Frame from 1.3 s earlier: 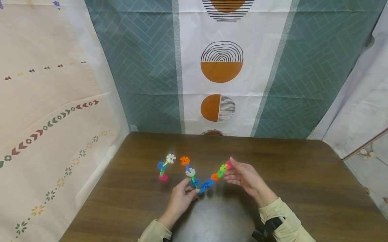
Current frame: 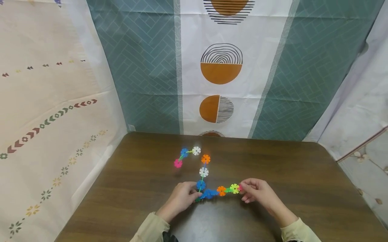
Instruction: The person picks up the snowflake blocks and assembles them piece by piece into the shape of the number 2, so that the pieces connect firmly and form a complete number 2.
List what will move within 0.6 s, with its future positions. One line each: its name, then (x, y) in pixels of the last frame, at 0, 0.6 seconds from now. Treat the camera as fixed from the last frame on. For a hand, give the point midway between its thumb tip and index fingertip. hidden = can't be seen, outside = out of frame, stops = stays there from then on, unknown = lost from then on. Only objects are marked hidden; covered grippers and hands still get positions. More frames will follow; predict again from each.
colorful snowflake block number 2: (202, 183) (209, 187)
right hand: (239, 186) (243, 198)

